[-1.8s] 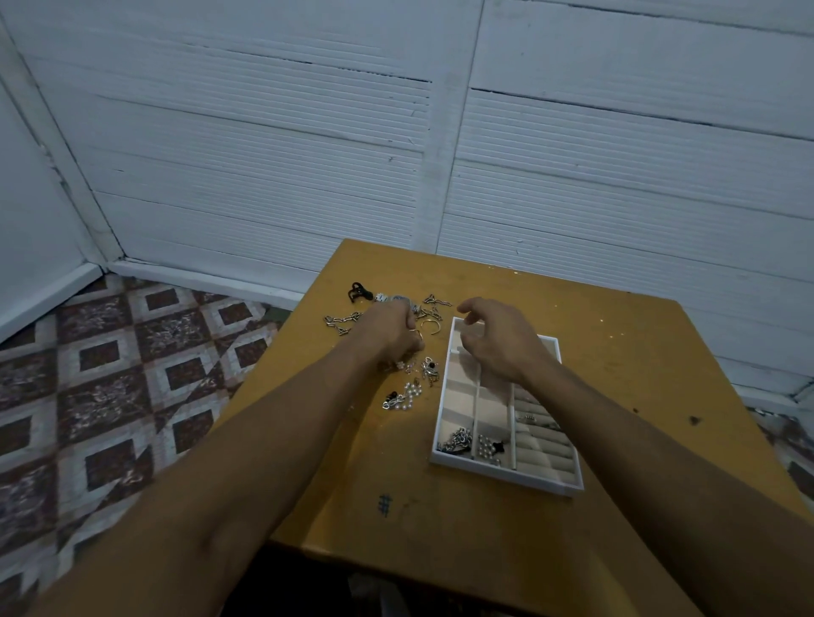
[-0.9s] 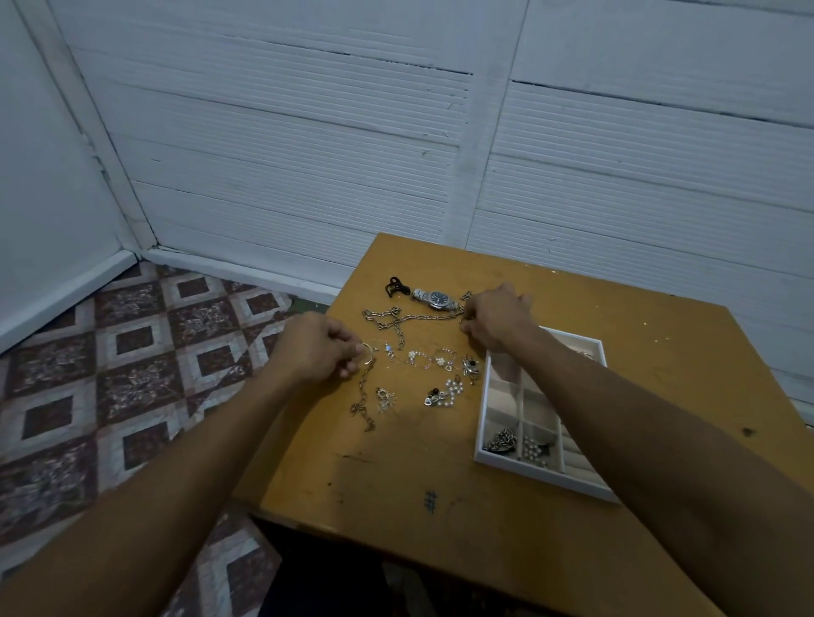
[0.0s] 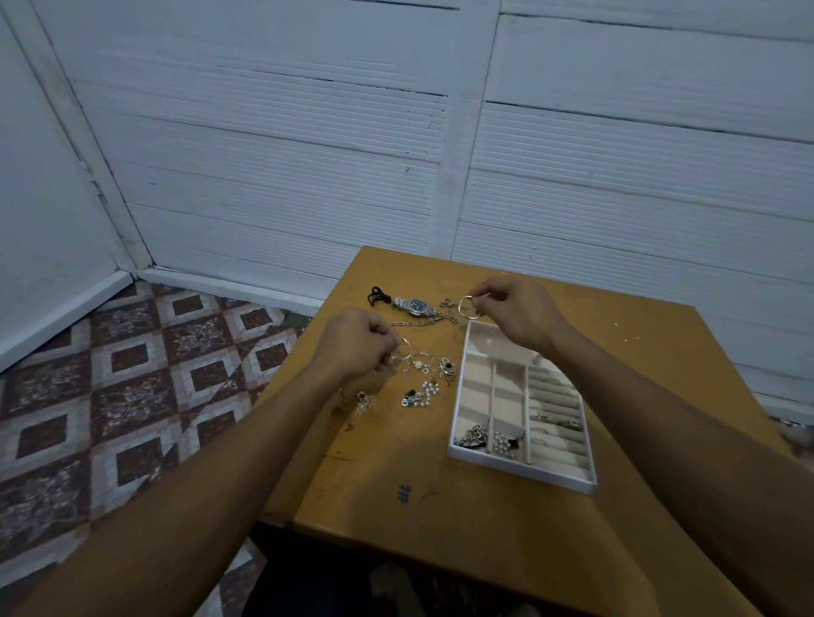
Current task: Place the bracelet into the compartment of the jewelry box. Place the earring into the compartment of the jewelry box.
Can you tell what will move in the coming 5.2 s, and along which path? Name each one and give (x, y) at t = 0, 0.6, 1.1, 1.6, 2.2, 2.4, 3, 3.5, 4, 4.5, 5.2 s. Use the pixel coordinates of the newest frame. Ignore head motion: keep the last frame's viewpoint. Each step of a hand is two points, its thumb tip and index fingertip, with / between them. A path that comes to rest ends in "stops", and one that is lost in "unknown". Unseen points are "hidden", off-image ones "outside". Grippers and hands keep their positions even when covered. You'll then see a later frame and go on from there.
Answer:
thin hoop earring: (401, 350) (479, 352) (490, 354) (515, 351) (554, 360) (558, 360) (543, 359) stops
thin hoop earring: (468, 307) (552, 351) (544, 359) (541, 359) (549, 360) stops
small white flower earring: (397, 360) (397, 360) (397, 360) (397, 360) (397, 360) (397, 360) (397, 360) (397, 360) (400, 364) (374, 364) (353, 370)
left hand: (393, 336)/(396, 344) (469, 337)/(473, 348) (480, 341)/(485, 352) (517, 337)/(515, 340) (543, 350)/(550, 359) (548, 354)/(553, 359) (504, 340)/(507, 340) (411, 366)/(395, 346) (405, 364)/(395, 357) (379, 356)/(375, 355) (353, 359)/(353, 358)
right hand: (475, 297)/(467, 297) (555, 342)/(548, 343) (557, 353)/(545, 351) (563, 351)/(553, 347) (611, 364)/(593, 357) (613, 370)/(598, 362) (573, 371)/(558, 361) (443, 350)/(435, 339) (437, 347)/(428, 345) (416, 354)/(423, 345) (416, 364)/(416, 352)

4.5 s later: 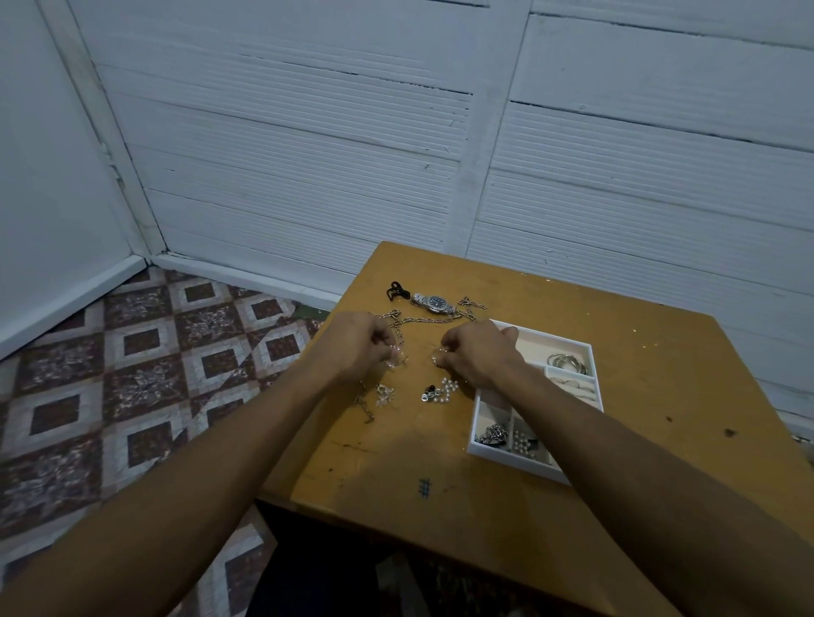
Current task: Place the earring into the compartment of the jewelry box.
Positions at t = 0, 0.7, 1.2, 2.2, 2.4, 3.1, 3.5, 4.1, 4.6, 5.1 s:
small white flower earring: (393, 357) (371, 363) (373, 360) (380, 369) (392, 371) (490, 378) (500, 375) (507, 375) (519, 373) (540, 386)
small white flower earring: (438, 359) (435, 355) (433, 355) (427, 351) (455, 350) (537, 373) (526, 378) (524, 379) (539, 377) hidden
left hand: (398, 350)/(394, 349) (373, 352)/(372, 351) (373, 343)/(373, 344) (380, 351)/(379, 355) (391, 351)/(391, 354) (486, 360)/(485, 364) (496, 357)/(495, 360) (503, 358)/(502, 360) (512, 358)/(511, 360) (529, 368)/(532, 374)
right hand: (434, 350)/(440, 341) (433, 359)/(434, 348) (441, 348)/(436, 346) (423, 350)/(423, 340) (460, 338)/(458, 337) (546, 356)/(537, 352) (543, 359)/(531, 365) (532, 374)/(523, 377) (551, 357)/(539, 362) (587, 373)/(576, 368)

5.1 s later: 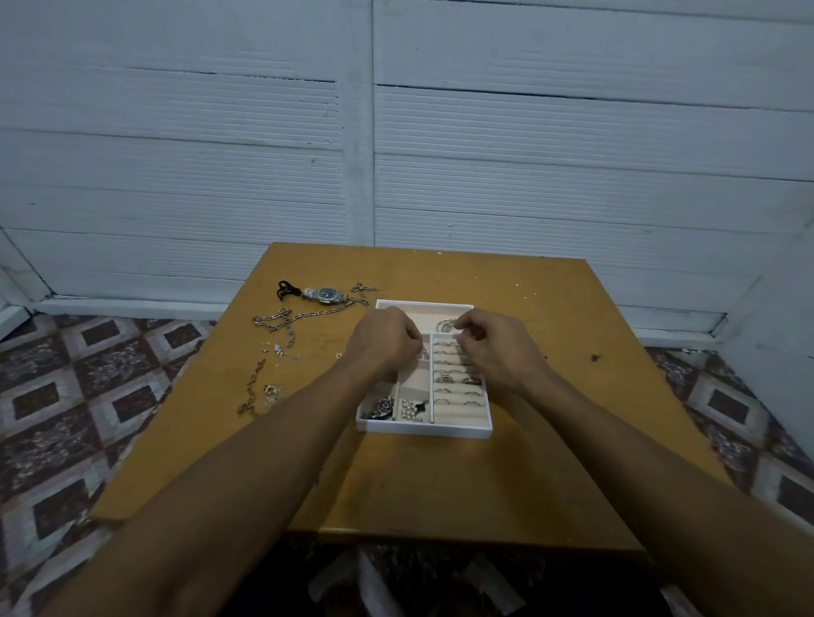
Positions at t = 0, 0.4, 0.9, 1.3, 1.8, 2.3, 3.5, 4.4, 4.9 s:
small white flower earring: (421, 352) (415, 354) (407, 356) (401, 358) stops
gold chain bracelet: (251, 389) (251, 389) (251, 389) (251, 389) (251, 389) (256, 390) (373, 323) (365, 357) (368, 358)
left hand: (414, 338)/(419, 343) (422, 335)/(427, 329) (287, 353)/(290, 341) (227, 392)/(232, 381) (226, 399)/(232, 382) (215, 321)/(253, 333) (346, 317)/(393, 341) (342, 319)/(388, 336) (340, 321)/(381, 344)
right hand: (460, 331)/(452, 329) (462, 337)/(455, 331) (358, 358)/(350, 359) (245, 414)/(267, 413) (246, 419)/(266, 414) (276, 360)/(275, 362) (384, 261)/(385, 261) (371, 345)/(369, 346) (376, 345)/(371, 345)

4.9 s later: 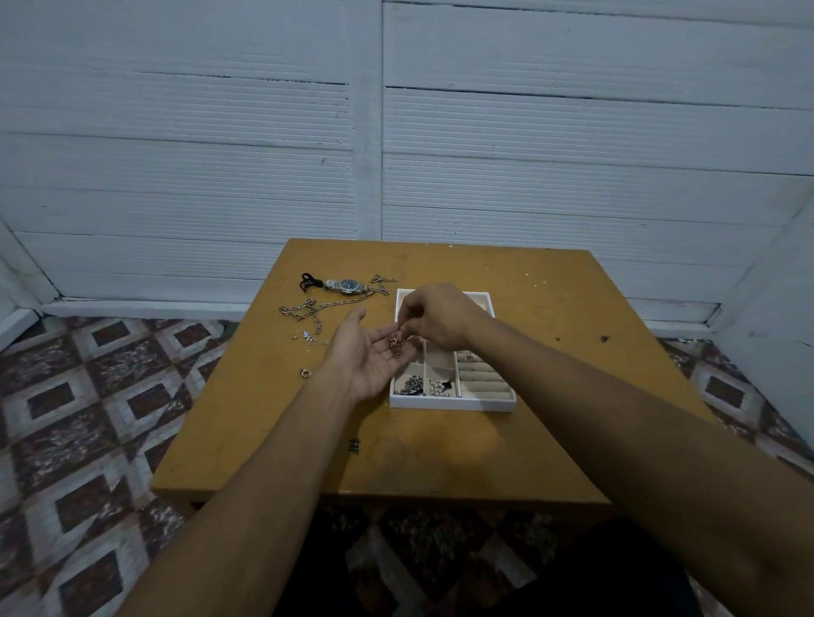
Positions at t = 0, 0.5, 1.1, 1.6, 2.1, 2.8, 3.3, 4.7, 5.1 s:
gold chain bracelet: (396, 341) (395, 348) (418, 357) (412, 359) hidden hidden hidden (407, 361) hidden
white pearl bracelet: (362, 360) (362, 360) (362, 360) (362, 360) (362, 360) (361, 358) (361, 356) (390, 331) (431, 345)
left hand: (370, 306)/(408, 328) (377, 304)/(403, 333) (386, 301)/(404, 334) (361, 314)/(371, 325) (303, 326)/(311, 348) (290, 336)/(295, 359) (307, 332)/(321, 343) (366, 342)/(376, 344) (402, 328)/(434, 341)
right hand: (404, 328)/(399, 328) (414, 325)/(409, 329) (418, 336)/(414, 340) (416, 345)/(409, 348) (377, 356)/(367, 354) (363, 353)/(364, 360) (365, 331)/(364, 331) (423, 324)/(419, 330) (426, 308)/(424, 315)

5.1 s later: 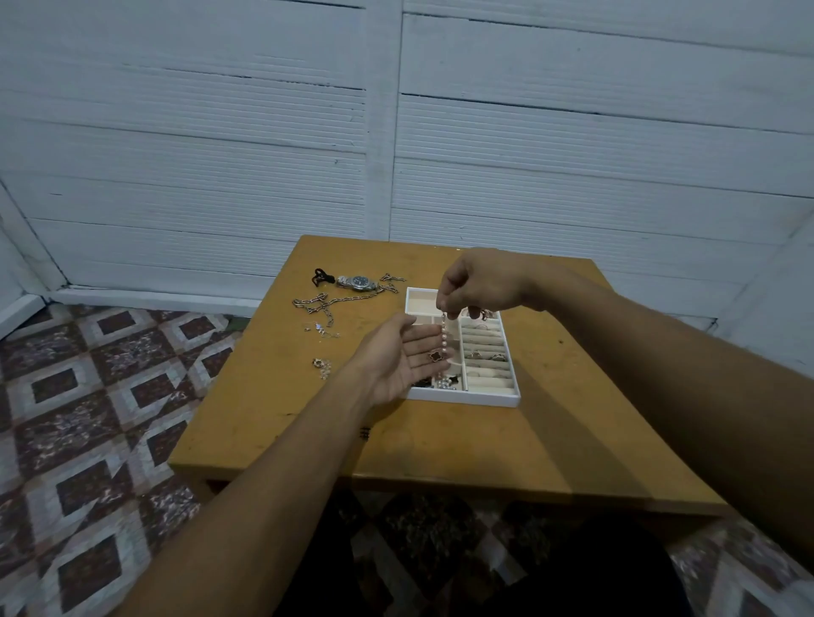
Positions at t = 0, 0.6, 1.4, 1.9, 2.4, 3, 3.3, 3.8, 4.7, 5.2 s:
white pearl bracelet: (444, 338) (446, 332) (440, 339) (443, 340) (440, 341) (448, 354) (451, 355) (431, 357) hidden hidden
left hand: (415, 322)/(445, 336) (431, 322)/(457, 340) (419, 309)/(440, 325) (411, 300)/(439, 331) (407, 302)/(439, 331) (421, 300)/(441, 333) (424, 298)/(442, 328) (356, 309)/(366, 312) (316, 361)/(315, 349) (322, 367)/(320, 352)
right hand: (440, 303)/(438, 310) (453, 304)/(451, 308) (467, 349)/(460, 341) (457, 334)/(449, 326) (453, 333)/(447, 324) (459, 351)/(454, 346) (460, 350)/(455, 346) (427, 344)/(421, 340) (358, 355)/(362, 352) (363, 355)/(361, 359)

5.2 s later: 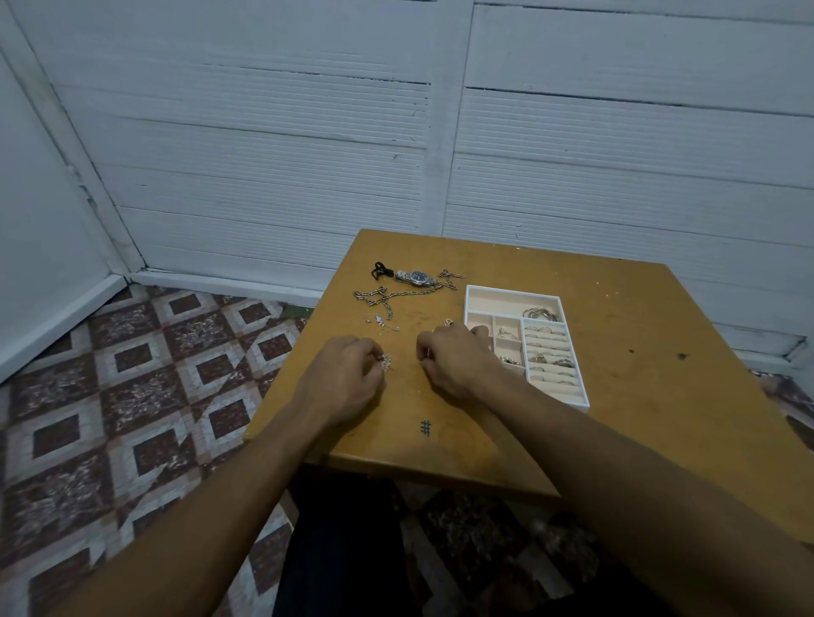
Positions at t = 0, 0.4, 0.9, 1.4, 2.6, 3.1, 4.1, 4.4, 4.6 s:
silver bracelet with black charm: hidden (426, 349) (453, 337) (487, 344) (482, 358) (491, 375) (496, 349) stops
left hand: (383, 359)/(381, 345) (386, 338)/(392, 330) (408, 307)/(439, 317) (456, 310)/(503, 336) (453, 324)/(498, 341) (470, 338)/(510, 359) (482, 315)/(503, 338) stops
right hand: (423, 351)/(420, 354) (424, 325)/(417, 326) (457, 317)/(450, 305) (494, 316)/(475, 309) (487, 361)/(481, 352) (499, 367)/(492, 360) (514, 341)/(516, 336) (502, 346)/(510, 347) (502, 349)/(507, 350)

